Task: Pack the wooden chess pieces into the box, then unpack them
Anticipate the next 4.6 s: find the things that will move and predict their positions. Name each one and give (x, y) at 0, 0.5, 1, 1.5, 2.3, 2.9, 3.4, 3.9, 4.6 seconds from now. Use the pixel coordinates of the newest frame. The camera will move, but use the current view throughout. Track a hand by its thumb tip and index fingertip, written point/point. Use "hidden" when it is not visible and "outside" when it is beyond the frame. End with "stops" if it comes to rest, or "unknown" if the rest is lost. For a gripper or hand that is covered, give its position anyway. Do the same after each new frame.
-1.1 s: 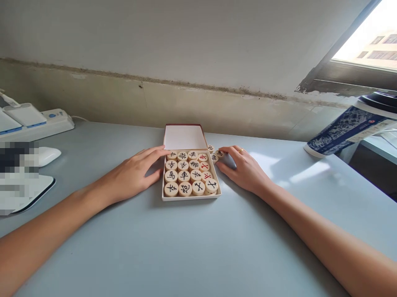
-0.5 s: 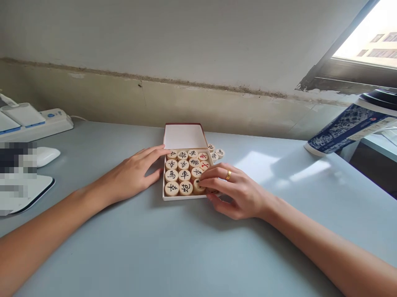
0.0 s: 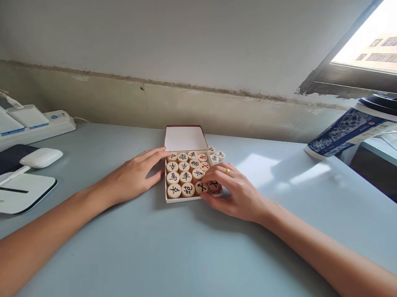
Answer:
round wooden chess piece with black character: (202, 187) (225, 153) (220, 149) stops
round wooden chess piece with black character: (213, 186) (213, 186) (213, 186) (213, 186) (226, 155) stops
left hand: (164, 170)/(171, 155) (163, 171)/(171, 156) (162, 171)/(171, 155) (164, 167)/(169, 150) (164, 168)/(169, 150) (163, 167)/(168, 150) (163, 170)/(168, 145) (164, 170)/(169, 146) (164, 169)/(170, 148)
right hand: (202, 190)/(203, 187) (227, 155)/(228, 154) (233, 156)/(220, 151) (213, 191)/(205, 186) (227, 154)/(229, 157) (215, 169)/(211, 172) (218, 165)/(213, 168) (199, 213)/(191, 193) (203, 193)/(194, 183)

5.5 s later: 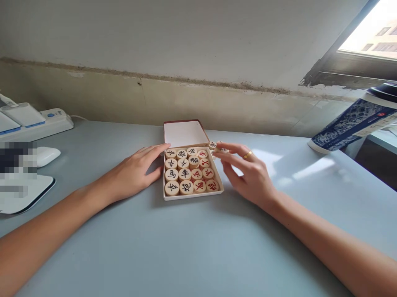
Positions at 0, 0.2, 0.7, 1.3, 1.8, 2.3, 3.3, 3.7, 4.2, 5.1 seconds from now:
round wooden chess piece with black character: (216, 151) (231, 147) (232, 148) (227, 143) stops
round wooden chess piece with black character: (186, 186) (186, 186) (186, 186) (186, 186) (187, 187) (195, 179) (233, 151) stops
right hand: (225, 159)/(210, 157) (239, 149)/(226, 148) (231, 154)/(225, 144) (197, 220)/(185, 192) (196, 230)/(182, 197) (198, 215)/(191, 186) (233, 155)/(222, 144) (217, 170)/(209, 167) (227, 165)/(238, 173) (216, 161)/(219, 170)

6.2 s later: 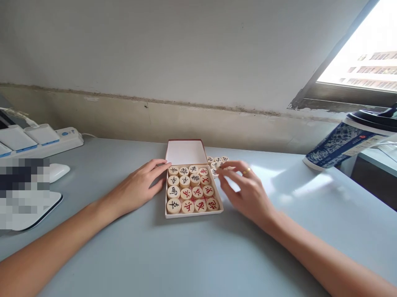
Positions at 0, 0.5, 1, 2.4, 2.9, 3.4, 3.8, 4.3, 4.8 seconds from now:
round wooden chess piece with black character: (219, 171) (233, 170) hidden hidden hidden hidden hidden hidden hidden
round wooden chess piece with black character: (195, 178) (195, 178) (195, 178) (194, 180) (193, 180) (195, 180) (209, 176) (220, 170) hidden
left hand: (165, 177)/(171, 165) (164, 178)/(171, 166) (163, 178)/(171, 166) (54, 177)/(56, 169) (64, 171)/(55, 167) (83, 154)/(68, 146) (162, 173)/(162, 170) (160, 180)/(173, 169) (160, 183)/(167, 163)
right hand: (224, 174)/(214, 174) (239, 169)/(238, 170) (230, 169)/(225, 169) (198, 206)/(189, 192) (199, 206)/(189, 191) (198, 207)/(188, 192) (213, 185)/(204, 184) (224, 172)/(215, 171) (242, 170)/(243, 177)

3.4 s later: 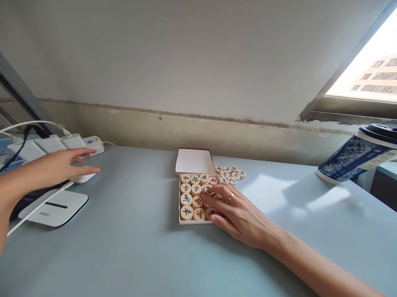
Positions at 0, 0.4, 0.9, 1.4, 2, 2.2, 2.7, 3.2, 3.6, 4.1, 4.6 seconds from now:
round wooden chess piece with black character: (207, 189) (220, 185) (231, 180) hidden hidden hidden hidden hidden hidden hidden hidden
round wooden chess piece with black character: (196, 189) (196, 189) (196, 189) (196, 189) (196, 189) (196, 189) (195, 190) (206, 195) (247, 179) (245, 187) (244, 186)
left hand: (109, 161)/(95, 154) (176, 181)/(175, 178) (174, 187)/(185, 177) (174, 189)/(180, 171) (175, 187)/(181, 167) (175, 189)/(185, 170) (177, 189)/(183, 168) (177, 189)/(181, 171) (176, 190)/(180, 172) (178, 190)/(182, 170) (173, 181)/(178, 182)
right hand: (210, 214)/(201, 200) (225, 194)/(216, 193) (235, 182)/(226, 181) (252, 181)/(253, 188) (218, 203)/(212, 201) (213, 209)/(206, 205) (192, 233)/(187, 198) (211, 213)/(204, 205) (250, 180)/(244, 176) (248, 189)/(250, 193) (224, 226)/(215, 224)

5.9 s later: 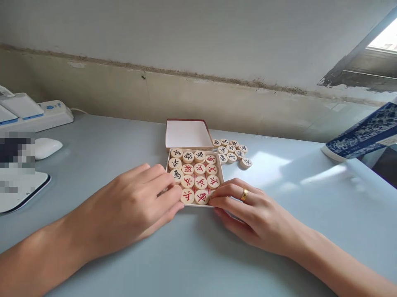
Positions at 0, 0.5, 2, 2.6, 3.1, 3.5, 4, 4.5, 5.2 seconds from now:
round wooden chess piece with black character: (176, 196) (173, 191) (227, 166) stops
round wooden chess piece with black character: (175, 164) (175, 164) (176, 166) (176, 169) (172, 171) (204, 234) (243, 172) (236, 175) (236, 176)
round wooden chess piece with black horse character: (177, 175) (177, 175) (177, 175) (177, 175) (179, 187) (178, 186) (177, 186) (179, 185) (198, 230)
left hand: (175, 197)/(173, 200) (167, 194)/(177, 195) (172, 178)/(175, 173) (169, 179)/(176, 171) (170, 175)/(172, 166) (202, 241)/(185, 229) (174, 188)/(181, 184) (180, 195)/(183, 178) (199, 239)/(198, 222)
right hand: (220, 207)/(208, 209) (220, 208)/(208, 208) (232, 177)/(224, 172) (246, 169)/(245, 170) (225, 189)/(220, 192) (215, 245)/(207, 245) (245, 176)/(246, 177) (239, 175)/(241, 180) (219, 230)/(218, 228)

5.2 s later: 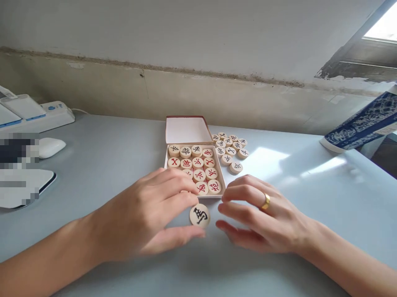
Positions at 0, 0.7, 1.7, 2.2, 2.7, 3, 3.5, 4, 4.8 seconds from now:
round wooden chess piece with black horse character: (199, 216) (244, 157) hidden hidden (240, 157) stops
round wooden chess piece with black character: (174, 150) (174, 150) (173, 150) (172, 162) (198, 179) (224, 196) (227, 208) (229, 220) (238, 215)
left hand: (200, 225)/(198, 210) (168, 163)/(171, 158) (177, 168)/(183, 154) (174, 164)/(178, 162) (205, 219)/(222, 220) (209, 221)/(213, 226) (208, 245)/(204, 246) (212, 260)/(192, 245) (211, 267)/(187, 241)
right hand: (219, 217)/(218, 215) (247, 158)/(245, 160) (229, 183)/(219, 179) (236, 173)/(225, 173) (213, 215)/(215, 227) (225, 204)/(209, 199) (219, 216)/(223, 240) (220, 210)/(224, 230) (227, 242)/(229, 227)

